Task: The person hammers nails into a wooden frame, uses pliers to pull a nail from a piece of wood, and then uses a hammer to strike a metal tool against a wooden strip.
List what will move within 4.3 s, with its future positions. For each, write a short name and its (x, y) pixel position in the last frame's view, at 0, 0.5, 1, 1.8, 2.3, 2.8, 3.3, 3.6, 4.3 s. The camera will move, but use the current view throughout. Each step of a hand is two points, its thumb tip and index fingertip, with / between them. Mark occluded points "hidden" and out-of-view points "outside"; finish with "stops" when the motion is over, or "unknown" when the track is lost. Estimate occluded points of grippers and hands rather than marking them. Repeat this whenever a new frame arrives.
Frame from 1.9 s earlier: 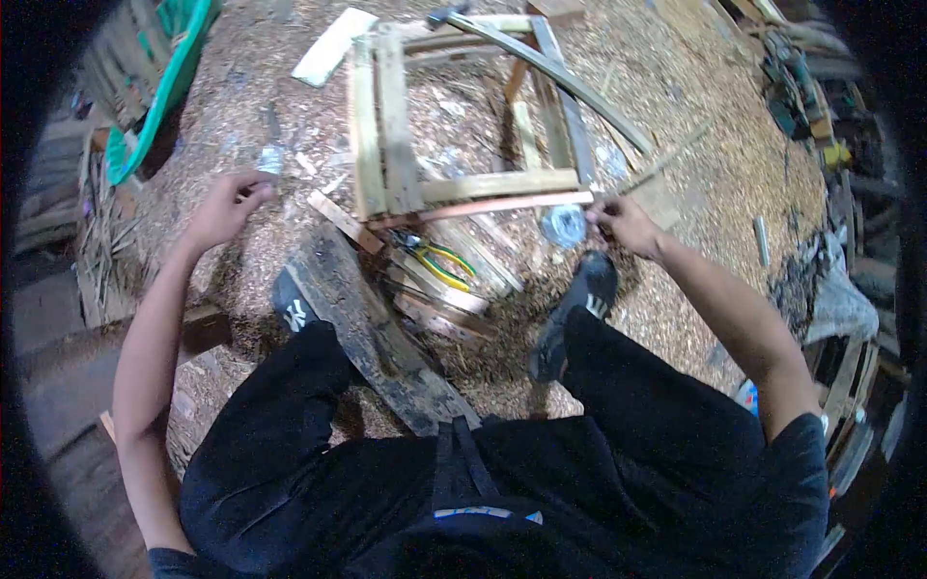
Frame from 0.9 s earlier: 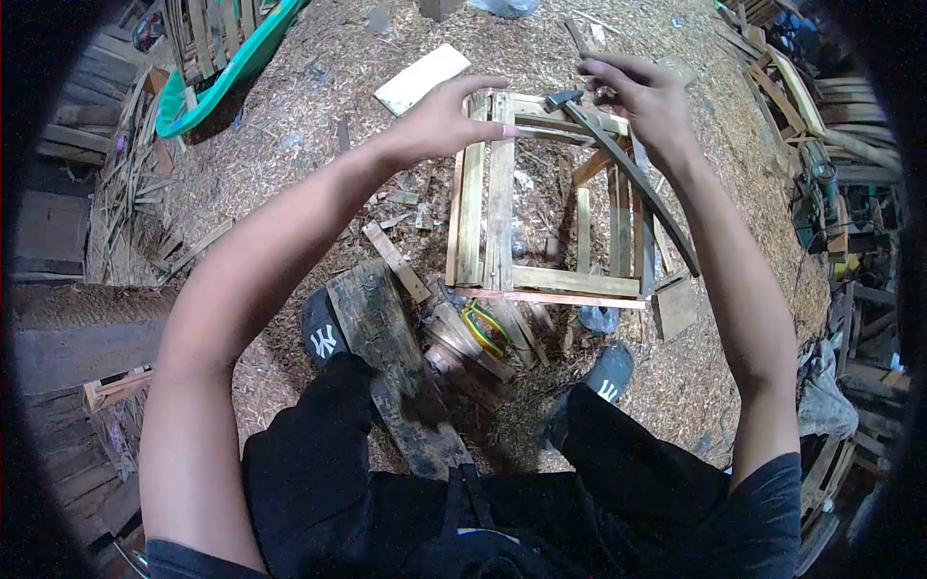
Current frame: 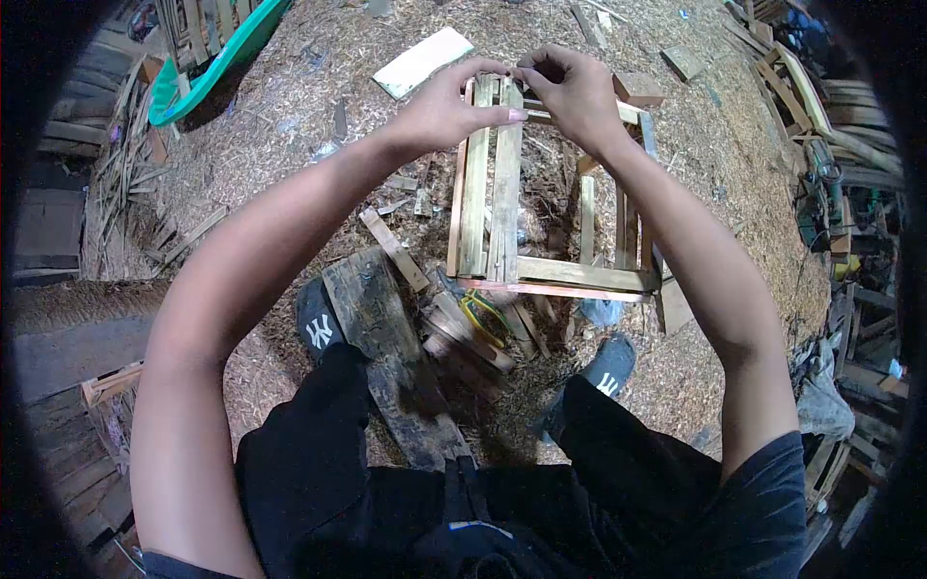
right hand: (521, 71)/(527, 63) (515, 70)/(518, 59) (514, 68)/(515, 58) (516, 68)/(519, 60) (514, 82)/(512, 67) (526, 54)/(522, 43) (522, 64)/(523, 59) stops

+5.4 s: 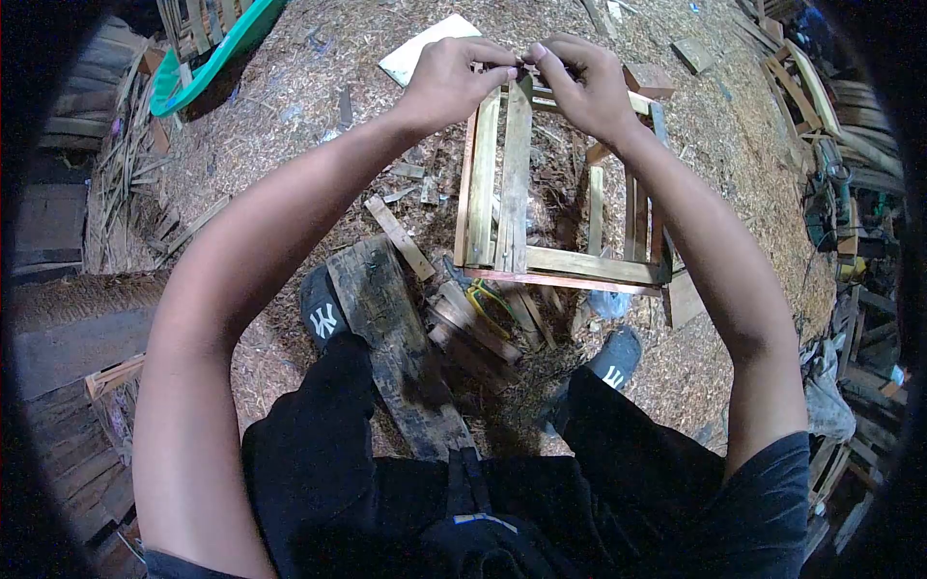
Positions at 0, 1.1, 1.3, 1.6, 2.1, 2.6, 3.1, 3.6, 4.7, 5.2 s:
hammer with a wooden handle: hidden (644, 137) (641, 122) (644, 113) (622, 81) (629, 63) (630, 65) (622, 82) (619, 93) (616, 90)
left hand: (513, 73)/(516, 58) (520, 71)/(519, 61) (519, 73)/(519, 63) (520, 72)/(519, 62) (517, 72)/(516, 62) (519, 75)/(517, 63) (519, 74)/(517, 62) (518, 73)/(517, 61) (520, 88)/(513, 58) (526, 98)/(515, 58)
right hand: (532, 52)/(531, 52) (614, 28)/(601, 29) (635, 113)/(649, 114) (640, 122)/(645, 100) (623, 95)/(603, 57) (630, 84)/(612, 42) (634, 86)/(615, 45) (623, 100)/(606, 62) (618, 107)/(601, 70) (620, 100)/(598, 61)

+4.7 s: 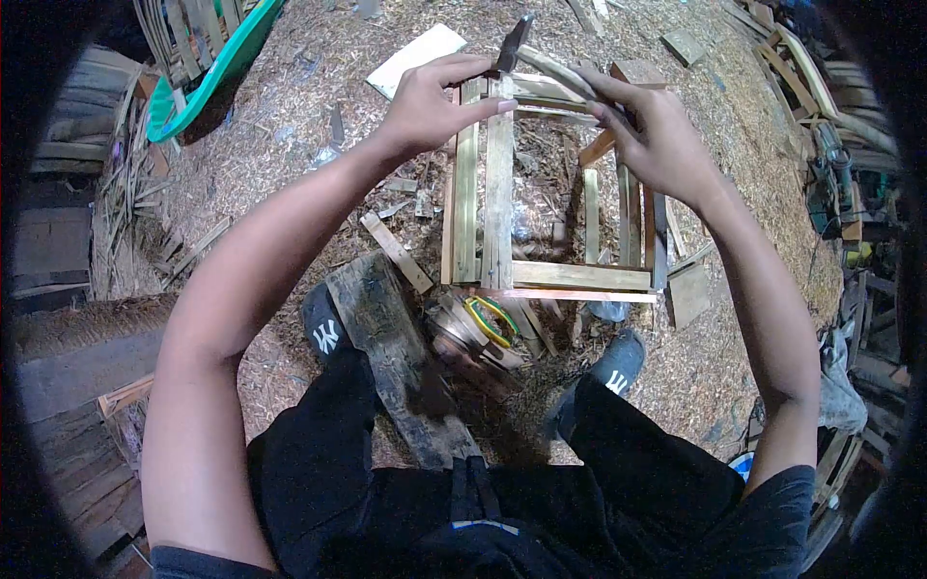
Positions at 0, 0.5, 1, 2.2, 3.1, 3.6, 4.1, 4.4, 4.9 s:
hammer with a wooden handle: (597, 96) (593, 93) (601, 62) (597, 68) (602, 72) (610, 57) (590, 96) stops
right hand: (599, 109)/(578, 72) (600, 102)/(574, 64) (605, 93)/(578, 50) (606, 89)/(584, 39) (605, 105)/(581, 56) (603, 90)/(582, 47) (595, 111)/(572, 73) (598, 111)/(578, 76) (597, 112)/(573, 80)

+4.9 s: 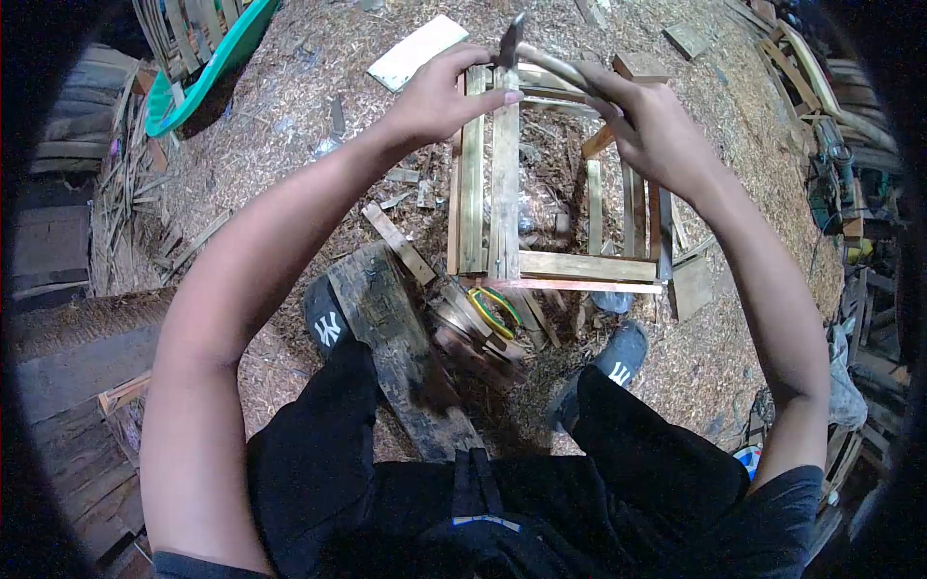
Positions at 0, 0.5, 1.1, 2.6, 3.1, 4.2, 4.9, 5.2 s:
hammer with a wooden handle: (595, 87) (613, 77) (589, 86) (582, 100) (611, 62) (590, 88) (620, 57) (619, 56)
left hand: (516, 100)/(500, 59) (512, 106)/(495, 59) (518, 113)/(489, 58) (516, 114)/(489, 62) (516, 116)/(483, 64) (514, 112)/(489, 53) (517, 116)/(484, 56) (514, 116)/(481, 57)
right hand: (603, 102)/(578, 70) (622, 102)/(607, 42) (627, 143)/(583, 68) (618, 145)/(563, 75) (634, 127)/(605, 39) (627, 151)/(585, 74) (629, 132)/(596, 50) (635, 121)/(614, 36)

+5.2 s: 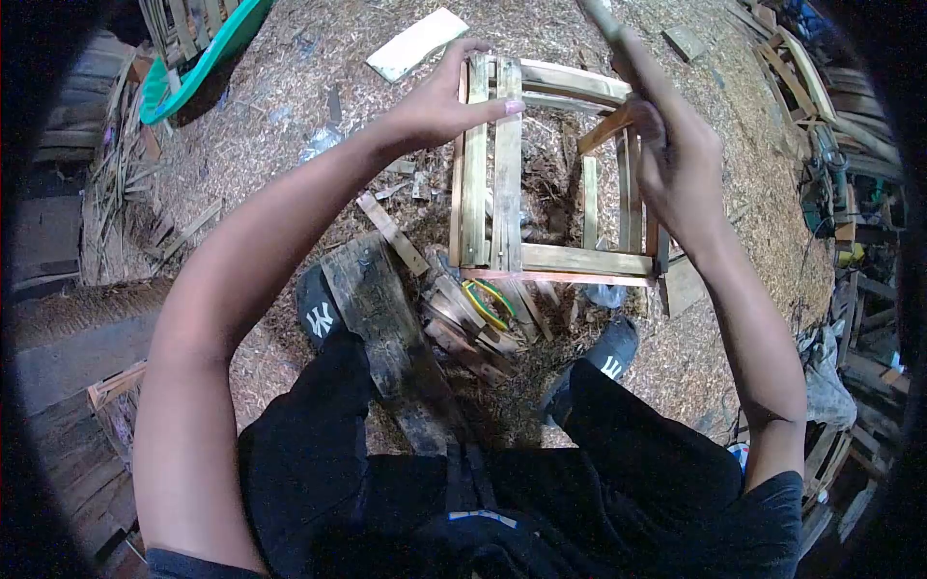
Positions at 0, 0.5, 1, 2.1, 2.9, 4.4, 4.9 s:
hammer with a wooden handle: (626, 55) (600, 79) (584, 101) (641, 50) (598, 81) (596, 100) (595, 84)
right hand: (638, 118)/(624, 35) (635, 154)/(586, 88) (622, 163)/(575, 95) (637, 108)/(636, 29) (627, 140)/(593, 63) (624, 160)/(591, 93) (618, 138)/(600, 67)

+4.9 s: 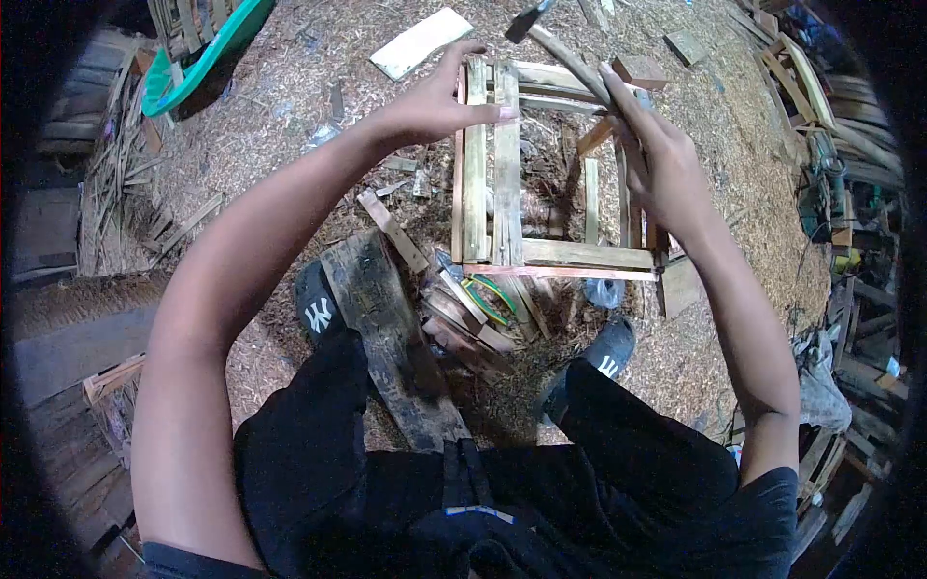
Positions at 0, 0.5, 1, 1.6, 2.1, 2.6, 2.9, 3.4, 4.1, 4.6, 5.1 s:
hammer with a wooden handle: (598, 87) (593, 95) (597, 89) (606, 75) (601, 75) (596, 95) (598, 81) (590, 75) (609, 61) (586, 105) (602, 70)
left hand: (512, 119)/(480, 49) (513, 121)/(495, 60) stops
right hand: (619, 140)/(604, 70) (632, 134)/(590, 85) (628, 131)/(589, 88) (639, 115)/(605, 64) (636, 118)/(596, 69) (632, 117)/(595, 76) (634, 111)/(594, 70) (621, 110)/(591, 59) (631, 128)/(613, 51) (619, 155)/(582, 93) (624, 127)/(603, 61)

